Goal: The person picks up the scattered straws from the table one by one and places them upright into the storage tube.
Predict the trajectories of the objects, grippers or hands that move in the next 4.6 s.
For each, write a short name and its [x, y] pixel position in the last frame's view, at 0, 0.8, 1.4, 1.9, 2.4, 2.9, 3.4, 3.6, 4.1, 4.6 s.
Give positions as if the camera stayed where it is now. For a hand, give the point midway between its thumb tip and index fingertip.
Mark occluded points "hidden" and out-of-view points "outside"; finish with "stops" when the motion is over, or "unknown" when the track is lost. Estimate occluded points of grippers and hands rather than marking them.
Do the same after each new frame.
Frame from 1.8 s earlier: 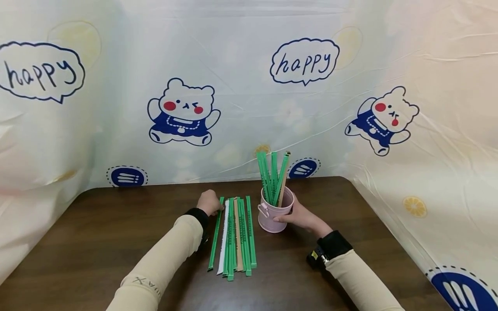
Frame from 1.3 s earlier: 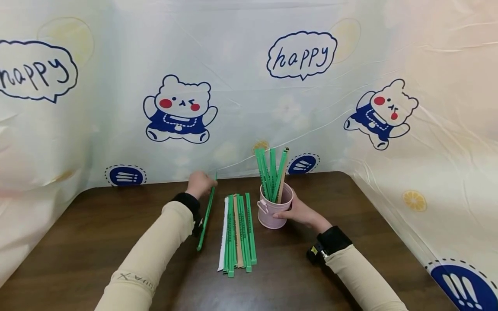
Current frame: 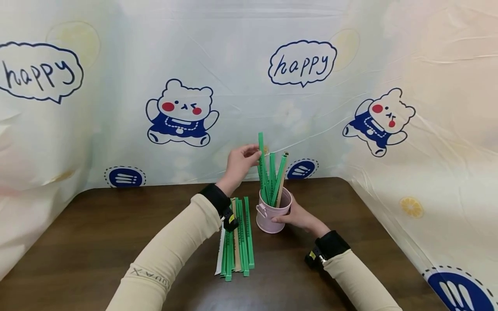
green paper-wrapped straw: [264, 169] [262, 185] hidden hidden hidden hidden hidden hidden hidden hidden
white paper-wrapped straw: [222, 239] [222, 239] [222, 239] [215, 234] [216, 231] [217, 230] [220, 174] [237, 133] [285, 164] [288, 183]
left hand: [254, 150] [249, 169] [214, 196] [213, 212] [216, 211] [213, 207] [212, 148] [226, 110] [279, 142] [284, 171]

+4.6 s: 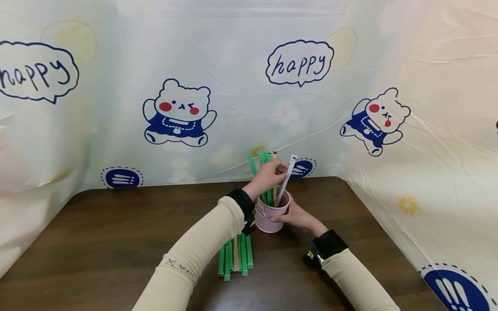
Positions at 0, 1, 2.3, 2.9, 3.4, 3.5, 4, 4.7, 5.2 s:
green paper-wrapped straw: [222, 257] [222, 257] [226, 194] [271, 147] [280, 161] [280, 166] [277, 178] stops
left hand: [281, 171] [216, 198] [217, 168] [262, 125] [275, 141] [275, 146] [274, 153] [219, 179] [219, 212]

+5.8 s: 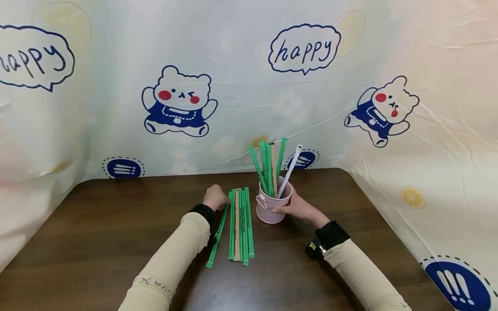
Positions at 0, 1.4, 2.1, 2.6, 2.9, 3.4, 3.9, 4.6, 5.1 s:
green paper-wrapped straw: [220, 229] [271, 132] [286, 159] [286, 172] [290, 170] stops
left hand: [220, 204] [261, 112] [282, 140] [282, 158] [272, 151] [229, 181] [225, 201] stops

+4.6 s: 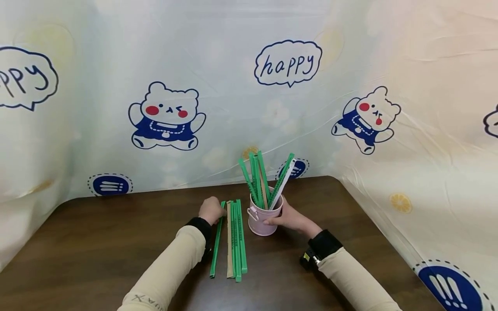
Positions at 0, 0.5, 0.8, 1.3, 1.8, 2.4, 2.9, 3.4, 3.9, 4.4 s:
green paper-wrapped straw: [218, 238] [218, 238] [215, 237] [217, 212] [241, 143] [279, 182] stops
left hand: [215, 214] [216, 214] [216, 213] [211, 185] [231, 128] [277, 171] [281, 179] [257, 176] [219, 210] [217, 213]

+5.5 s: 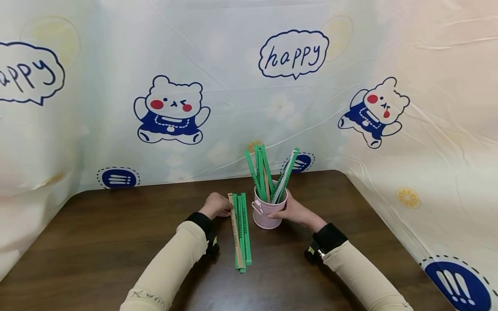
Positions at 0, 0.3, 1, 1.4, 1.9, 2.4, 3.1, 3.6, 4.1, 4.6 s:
brown paper-wrapped straw: [235, 230] [225, 214] [277, 143] [275, 169] stops
green paper-wrapped straw: [238, 227] [238, 227] [238, 227] [238, 227] [238, 227] [238, 227] [238, 227] [238, 227] [231, 234] [226, 234]
left hand: [225, 206] [218, 184] [267, 122] [270, 150] [269, 161] [258, 138] [215, 182] [224, 208] stops

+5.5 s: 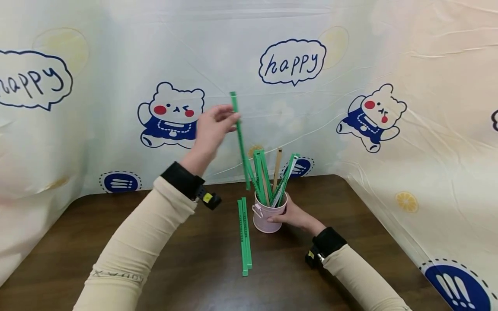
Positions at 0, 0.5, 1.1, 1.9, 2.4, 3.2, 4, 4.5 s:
green paper-wrapped straw: [240, 141] [277, 163] [275, 177] stops
green paper-wrapped straw: [243, 237] [243, 237] [243, 237] [243, 237] [243, 237] [240, 236] [229, 233] hidden
left hand: [231, 112] [272, 140] [270, 160] [220, 141] [219, 194] [231, 216] [223, 210] unknown

